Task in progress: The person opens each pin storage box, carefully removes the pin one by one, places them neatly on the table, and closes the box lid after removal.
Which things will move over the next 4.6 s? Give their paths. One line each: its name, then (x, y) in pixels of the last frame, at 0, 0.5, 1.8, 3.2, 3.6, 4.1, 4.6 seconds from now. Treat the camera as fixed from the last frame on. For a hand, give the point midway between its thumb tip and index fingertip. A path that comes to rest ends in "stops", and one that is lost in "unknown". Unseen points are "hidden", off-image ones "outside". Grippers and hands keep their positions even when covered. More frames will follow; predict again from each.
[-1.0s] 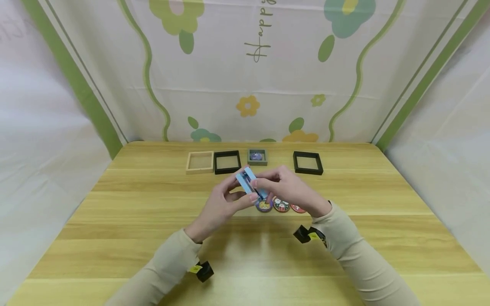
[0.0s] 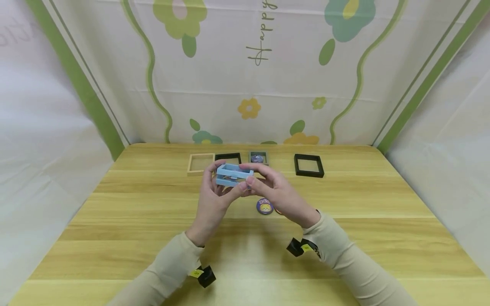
light blue pin box: (234, 176) (241, 180) (247, 181) (285, 154) (286, 154) (283, 155) (282, 156)
purple round cartoon pin: (234, 178) (242, 180) (246, 184) (243, 180) (249, 200) (245, 203) (248, 205)
left hand: (234, 172) (243, 177) (247, 185) (241, 186) (247, 204) (246, 207) (245, 208)
right hand: (243, 173) (249, 166) (255, 168) (299, 140) (300, 138) (298, 139) (296, 140)

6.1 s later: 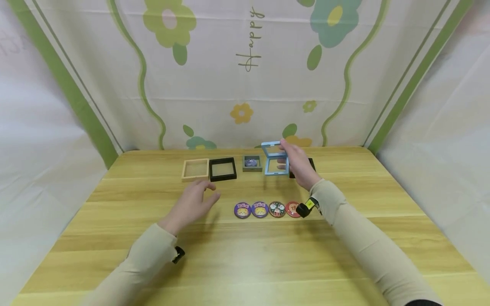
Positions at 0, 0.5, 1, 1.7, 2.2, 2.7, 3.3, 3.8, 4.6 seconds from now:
left hand: (217, 193) (216, 198) (217, 198) (219, 199) (220, 200) (221, 203) (223, 206) (224, 206) (231, 176)
right hand: (281, 143) (280, 145) (277, 147) (277, 149) (277, 157) (280, 168) (282, 170) (283, 168) (278, 170)

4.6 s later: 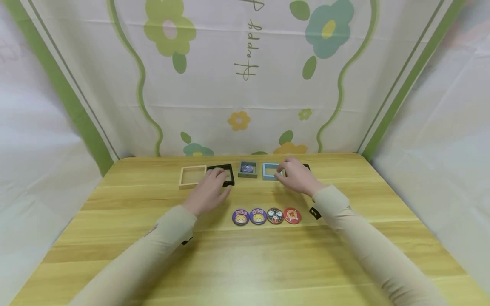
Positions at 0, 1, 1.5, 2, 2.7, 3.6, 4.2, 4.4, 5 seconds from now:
gray-green pin box: (247, 169) (252, 171) (252, 171) (251, 172) (240, 173) (233, 182) (235, 183) (235, 183) (242, 189)
blue round pin: (247, 169) (253, 171) (253, 171) (250, 172) (238, 173) (230, 182) (232, 184) (232, 184) (240, 189)
left hand: (230, 181) (253, 171) (253, 171) (250, 171) (236, 171) (228, 182) (231, 184) (231, 184) (239, 191)
right hand: (276, 175) (283, 178) (287, 177) (289, 176) (288, 177) (275, 183) (258, 192) (254, 193) (247, 193)

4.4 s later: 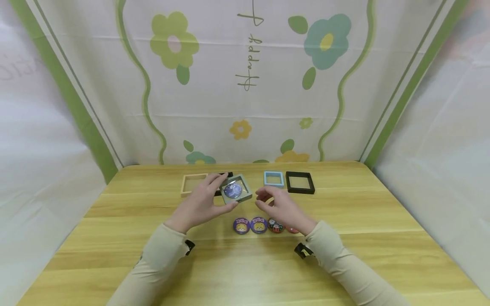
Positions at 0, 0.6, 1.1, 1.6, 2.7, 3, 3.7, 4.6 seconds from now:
gray-green pin box: (236, 190) (243, 196) (244, 198) (245, 200) (244, 197) (244, 198) (242, 197) (242, 201)
blue round pin: (233, 190) (240, 196) (242, 197) (242, 199) (242, 196) (243, 198) (239, 200) (240, 205)
left hand: (231, 191) (239, 198) (243, 200) (243, 200) (241, 197) (241, 192) (234, 187) (236, 194)

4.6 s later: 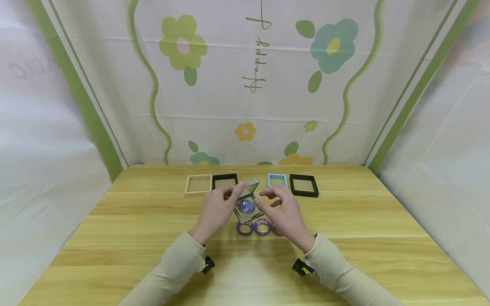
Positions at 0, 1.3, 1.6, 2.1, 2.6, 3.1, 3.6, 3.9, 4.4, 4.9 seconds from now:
gray-green pin box: (247, 202) (248, 204) (245, 201) (240, 198) (241, 199) (242, 199) (242, 191) (248, 189) (253, 190) (254, 194)
blue round pin: (246, 207) (260, 205) (261, 204) (286, 206) (313, 221) (312, 226) stops
left hand: (241, 195) (246, 193) (241, 191) (236, 188) (237, 188) (238, 189) (236, 179) (246, 175) (255, 176) (253, 183)
right hand: (256, 200) (260, 202) (263, 200) (290, 206) (316, 220) (317, 227) (318, 220) (318, 216) stops

